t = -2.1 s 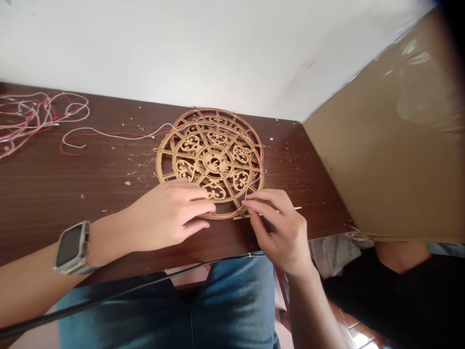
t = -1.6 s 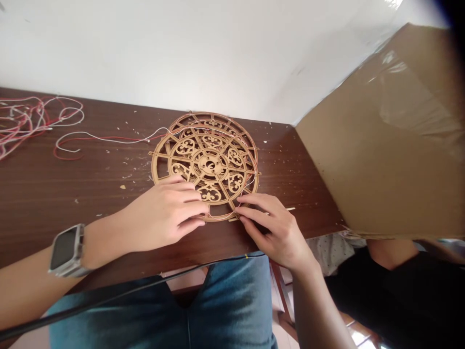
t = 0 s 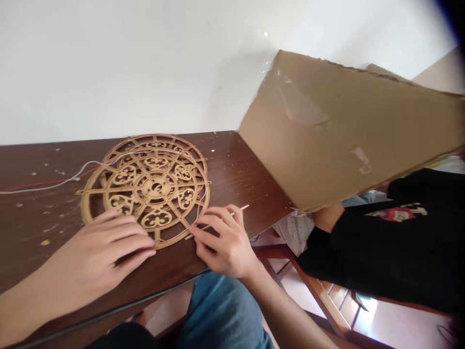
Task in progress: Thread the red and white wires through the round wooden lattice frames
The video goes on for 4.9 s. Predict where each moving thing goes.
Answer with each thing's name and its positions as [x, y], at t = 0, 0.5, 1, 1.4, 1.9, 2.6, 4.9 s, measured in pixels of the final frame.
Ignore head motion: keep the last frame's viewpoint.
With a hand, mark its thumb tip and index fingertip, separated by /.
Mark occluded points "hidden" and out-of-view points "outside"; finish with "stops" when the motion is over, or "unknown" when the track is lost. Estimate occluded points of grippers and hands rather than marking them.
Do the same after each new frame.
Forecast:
red and white wire strand: [174, 150] [166, 155] [166, 155] [166, 153] [166, 154] [166, 155] [174, 154]
left hand: [151, 243]/[157, 251] [149, 249]/[153, 250] [148, 248]/[151, 248] [147, 249]/[151, 249] [148, 248]/[152, 248] [148, 251]/[150, 253] [64, 195]/[56, 193]
right hand: [199, 235]/[190, 230] [199, 233]/[191, 232] [201, 229]/[191, 231] stops

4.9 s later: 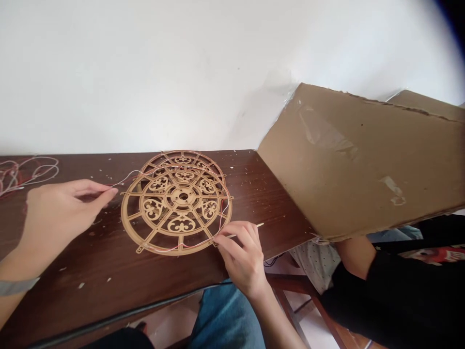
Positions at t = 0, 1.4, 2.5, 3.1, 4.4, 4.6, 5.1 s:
left hand: [115, 193]/[109, 191] [101, 186]/[109, 193] [114, 188]/[117, 180] [109, 188]/[117, 183] [124, 191]/[122, 188] [124, 189]/[122, 186] [127, 192]/[124, 186]

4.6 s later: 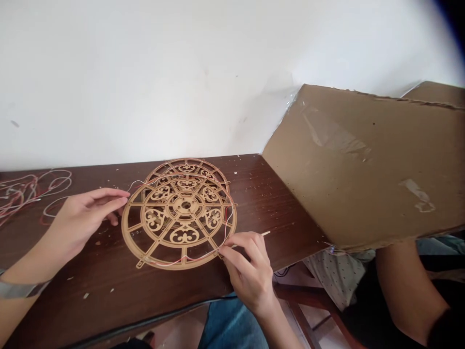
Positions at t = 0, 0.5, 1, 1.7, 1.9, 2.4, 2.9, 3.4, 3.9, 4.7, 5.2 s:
round wooden lattice frame: [185, 206] [186, 205] [183, 207] [168, 176] [166, 174] [172, 160] [178, 156] [178, 162] stops
red and white wire strand: [203, 176] [204, 175] [198, 176] [188, 121] [184, 117] [192, 111] [198, 113] [197, 119] [196, 120] [200, 121] [201, 120]
left hand: [129, 199]/[128, 196] [132, 202]/[130, 196] [144, 210]/[148, 197] [115, 196]/[116, 177] [113, 195]/[113, 176] [106, 193]/[131, 185] [166, 219]/[165, 217] [177, 220]/[178, 214] [176, 217]/[177, 215] [173, 218]/[177, 215] [174, 216]/[172, 212]
right hand: [228, 246]/[221, 251] [227, 247]/[220, 250] [226, 249]/[219, 254] [209, 233]/[207, 228] [203, 223]/[204, 220] [204, 211]/[204, 210] [204, 202]/[202, 204] [201, 207]/[199, 210] [200, 207]/[197, 209] stops

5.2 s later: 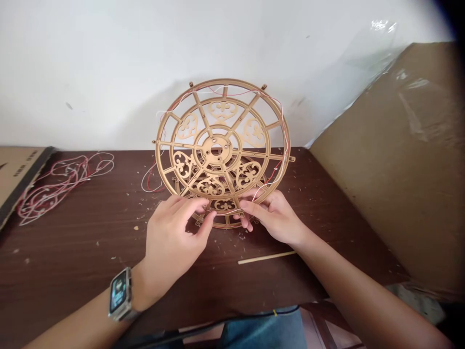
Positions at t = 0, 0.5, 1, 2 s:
round wooden lattice frame: [217, 149] [217, 151] [219, 150] [212, 159]
red and white wire strand: [256, 92] [256, 95] [257, 96] [243, 115]
left hand: [209, 210]/[209, 206] [211, 210]/[214, 211] [211, 213]/[219, 219] [215, 221]/[224, 224]

